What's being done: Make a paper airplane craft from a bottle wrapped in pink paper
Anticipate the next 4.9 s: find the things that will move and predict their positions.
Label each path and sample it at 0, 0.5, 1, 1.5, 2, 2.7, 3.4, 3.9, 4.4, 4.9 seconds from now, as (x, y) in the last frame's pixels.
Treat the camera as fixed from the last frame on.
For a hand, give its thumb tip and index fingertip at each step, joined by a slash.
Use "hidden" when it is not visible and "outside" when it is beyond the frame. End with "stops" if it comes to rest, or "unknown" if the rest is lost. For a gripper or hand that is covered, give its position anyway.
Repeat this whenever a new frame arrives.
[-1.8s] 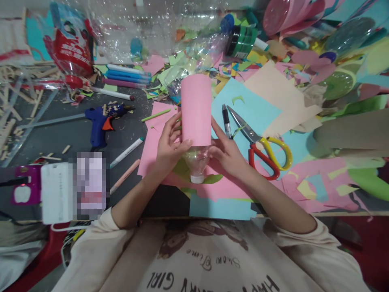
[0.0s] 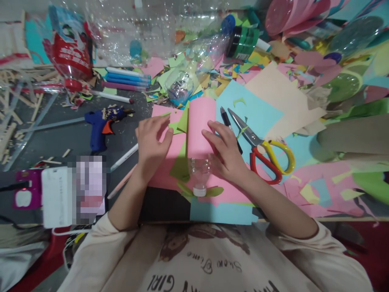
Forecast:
blue hot glue gun: (103, 122) (106, 119) (105, 98) (167, 85) (168, 85) (158, 87) (170, 85) (165, 86) (157, 88) (100, 114)
left hand: (176, 131)/(175, 119) (120, 127)/(104, 127) (130, 119)/(104, 108) (178, 114)/(154, 92) (170, 111)/(154, 91) (157, 115)/(138, 92) (167, 115)/(152, 85) (156, 115)/(145, 90) (153, 117)/(138, 93) (106, 133)/(92, 121)

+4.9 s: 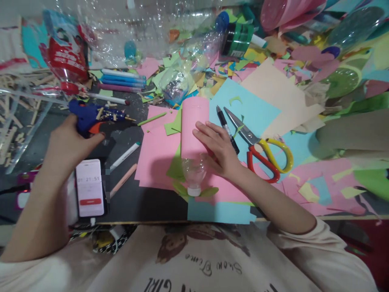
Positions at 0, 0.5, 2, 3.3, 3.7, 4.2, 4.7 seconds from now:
blue hot glue gun: (95, 116) (100, 119) (94, 124) stops
green paper tail piece: (174, 125) (174, 125) (193, 86) (200, 98) (200, 97) (197, 97) (206, 99)
left hand: (102, 135)/(89, 123) (113, 119)/(102, 102) (199, 107)/(193, 94) (197, 111)/(203, 96) (198, 112)/(203, 96) (200, 110)/(192, 85) (203, 112)/(203, 92)

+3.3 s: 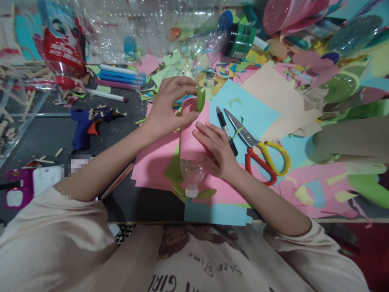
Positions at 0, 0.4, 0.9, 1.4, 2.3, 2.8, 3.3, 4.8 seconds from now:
green paper tail piece: (200, 99) (201, 97) (197, 98) (206, 100) (208, 100) (203, 96) (201, 101) (188, 103)
left hand: (196, 112)/(203, 97) (198, 112)/(203, 97) (200, 110)/(193, 85) (203, 112)/(204, 92) (200, 114)/(205, 95) (199, 115)/(201, 87) (197, 119)/(201, 103) (180, 108)/(182, 95)

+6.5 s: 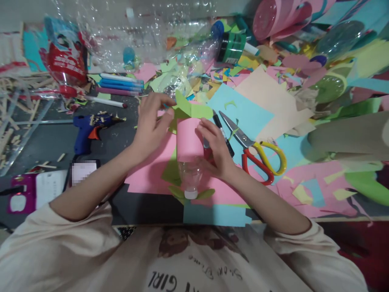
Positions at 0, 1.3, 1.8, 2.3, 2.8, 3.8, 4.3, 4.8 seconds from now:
green paper tail piece: (192, 109) (199, 103) (199, 103) (197, 103) (197, 103) (200, 110) stops
pink paper wing with green edge: hidden hidden hidden hidden hidden hidden (159, 151) (117, 96)
left hand: (173, 112)/(174, 105) (184, 129)/(195, 112) (186, 130)/(196, 115) (185, 130)/(195, 116) (186, 130)/(193, 112) (169, 124)/(172, 108) (158, 132)/(158, 125) (117, 121)/(119, 125)
right hand: (195, 157)/(197, 125) (192, 138)/(193, 109) (192, 138)/(192, 110) (191, 137)/(191, 108) (190, 140)/(190, 111) (195, 144)/(196, 112) (187, 163)/(180, 144) (185, 163)/(175, 139)

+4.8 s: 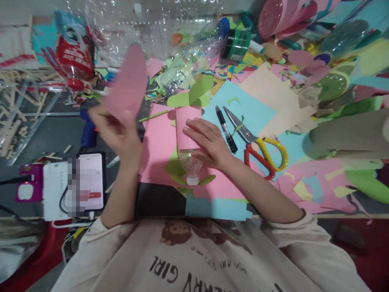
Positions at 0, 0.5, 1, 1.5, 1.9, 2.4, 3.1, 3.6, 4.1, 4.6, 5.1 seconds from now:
blue hot glue gun: (89, 126) (89, 126) (89, 126) (89, 126) (89, 126) (89, 126) (103, 115) (156, 116) (162, 129) (165, 130) (165, 132)
pink paper wing with green edge: (128, 85) (216, 117) (236, 108) (255, 143) (241, 160) (229, 130) (234, 126) (248, 130) (241, 128) stops
left hand: (125, 112)/(127, 116) (194, 148)/(203, 138) (96, 122)/(83, 112) (101, 121)/(91, 123) (210, 154)/(202, 157) (196, 140)/(188, 142) (104, 124)/(89, 126) (168, 134)/(151, 114) (168, 140)/(156, 129) stops
right hand: (188, 156)/(179, 133) (205, 139)/(210, 149) (212, 127)/(217, 141) (247, 132)/(226, 131) (241, 151)/(217, 151) unknown

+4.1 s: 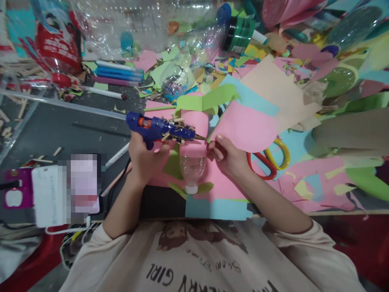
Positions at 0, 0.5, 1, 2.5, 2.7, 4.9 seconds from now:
blue hot glue gun: (159, 130) (162, 131) (163, 132) (155, 131) (154, 130) (142, 124)
left hand: (166, 140)/(152, 128) (167, 141)/(157, 126) (164, 140)/(154, 126) (156, 142)/(153, 125) (156, 142)/(153, 127) (148, 136)/(139, 130)
right hand: (217, 131)/(214, 151) (217, 133)/(213, 149) (218, 133)/(213, 148) (208, 144)/(212, 155) (205, 146)/(210, 151) unknown

